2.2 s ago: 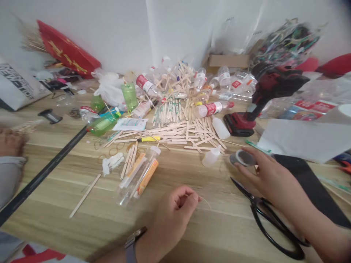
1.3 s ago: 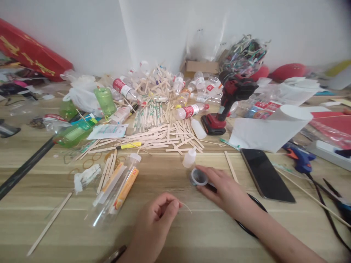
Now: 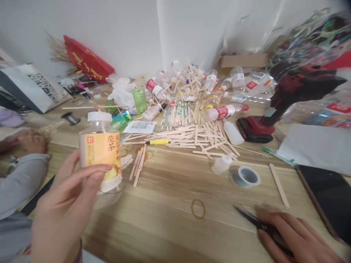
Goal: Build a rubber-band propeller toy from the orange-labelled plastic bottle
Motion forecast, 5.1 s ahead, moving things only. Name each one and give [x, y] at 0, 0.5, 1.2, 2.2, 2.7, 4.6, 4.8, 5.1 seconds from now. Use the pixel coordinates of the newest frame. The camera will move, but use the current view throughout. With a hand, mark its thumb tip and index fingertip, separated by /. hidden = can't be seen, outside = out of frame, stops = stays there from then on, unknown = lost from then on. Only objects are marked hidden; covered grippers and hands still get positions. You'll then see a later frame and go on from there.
orange-labelled clear plastic bottle: [102, 159] [150, 171] [157, 176] stops
black scissors: [263, 223] [245, 212] [262, 224] stops
thin cut rubber band strand: [116, 175] [162, 197] [194, 205] [210, 198] [208, 205] [212, 209] [213, 210] [213, 212]
left hand: [103, 170]/[109, 169] [144, 188]/[151, 192] [175, 199]/[187, 202] unknown

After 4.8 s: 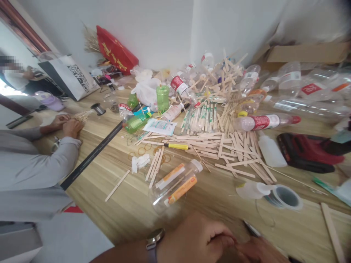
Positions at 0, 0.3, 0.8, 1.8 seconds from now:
black scissors: [255, 232] [255, 232] [269, 248] outside
thin cut rubber band strand: [236, 243] [236, 246] [236, 250] [234, 252]
left hand: [230, 242]/[244, 245] [233, 254]/[245, 254] [232, 248]/[237, 262] [231, 249]/[228, 259]

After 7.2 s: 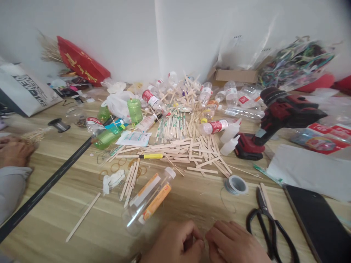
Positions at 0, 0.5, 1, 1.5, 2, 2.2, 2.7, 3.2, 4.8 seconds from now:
orange-labelled clear plastic bottle: [149, 198] [149, 198] [149, 198] [149, 198] [153, 204] [152, 207] [172, 230] [181, 250] [182, 249]
thin cut rubber band strand: [204, 237] [204, 236] [203, 227] [199, 216] [179, 216] [179, 216] hidden hidden hidden
left hand: [198, 246]/[198, 251] [199, 246]/[200, 251] [197, 235]/[200, 235] [185, 223]/[190, 215] [171, 178]/[164, 180] [170, 178]/[164, 181] [193, 192]/[193, 195] [209, 211]/[209, 202] [209, 236]/[215, 219]

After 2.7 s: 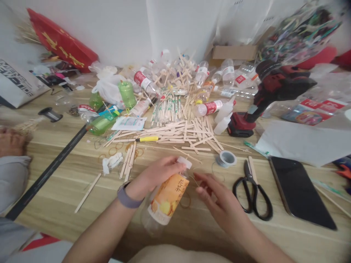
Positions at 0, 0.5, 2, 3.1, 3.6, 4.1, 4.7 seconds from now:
orange-labelled clear plastic bottle: [167, 197] [174, 210] [175, 209] [169, 205] [168, 201] stops
black scissors: [251, 190] [251, 190] [251, 190] [251, 190] [251, 190] [247, 189] [267, 195]
left hand: [186, 166]/[186, 169] [199, 179]/[200, 174] [198, 198]/[205, 186] [191, 190]/[187, 159] [188, 184]/[184, 160] [183, 177]/[184, 169] [184, 178]/[185, 171]
right hand: [197, 187]/[191, 176] [190, 165]/[185, 169] [189, 166]/[190, 167] [198, 162]/[191, 164] [197, 173]/[191, 171] [242, 185]/[241, 187] [260, 195]/[262, 176]

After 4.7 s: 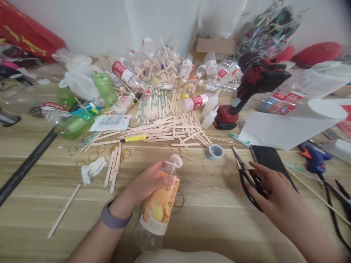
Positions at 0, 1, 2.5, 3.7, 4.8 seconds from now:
orange-labelled clear plastic bottle: [159, 205] [160, 201] [171, 201] [171, 207] [171, 210]
black scissors: [250, 180] [199, 197] [199, 198] [202, 201] [203, 200]
left hand: [177, 177]/[177, 169] [176, 175]/[177, 168] [182, 163]/[185, 170] [176, 162]/[181, 166] [177, 167]/[182, 169]
right hand: [246, 182]/[246, 164] [187, 203]/[185, 191] [182, 202]/[180, 189] [186, 202]/[181, 189] [189, 202]/[185, 195]

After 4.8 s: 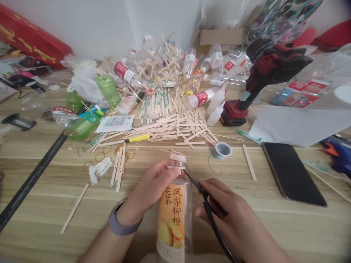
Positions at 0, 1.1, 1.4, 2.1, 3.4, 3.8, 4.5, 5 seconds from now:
orange-labelled clear plastic bottle: [174, 212] [176, 212] [178, 207] [169, 207] [175, 213] [181, 209] [165, 212] [165, 216]
black scissors: [208, 203] [214, 207] [211, 205] [213, 205] [212, 205] [212, 205] [222, 212] [211, 207]
left hand: [181, 167]/[186, 170] [184, 170]/[187, 168] [186, 167]/[184, 164] [176, 160]/[179, 164] [183, 166]/[178, 164] [187, 165]/[180, 160] [182, 172]/[180, 165] [176, 165]/[183, 173]
right hand: [194, 204]/[190, 196] [192, 202]/[188, 199] [191, 198]/[188, 200] [194, 201]/[196, 205] [193, 202]/[187, 198] [191, 196]/[189, 197] [198, 203]/[190, 203] [190, 204]/[187, 197]

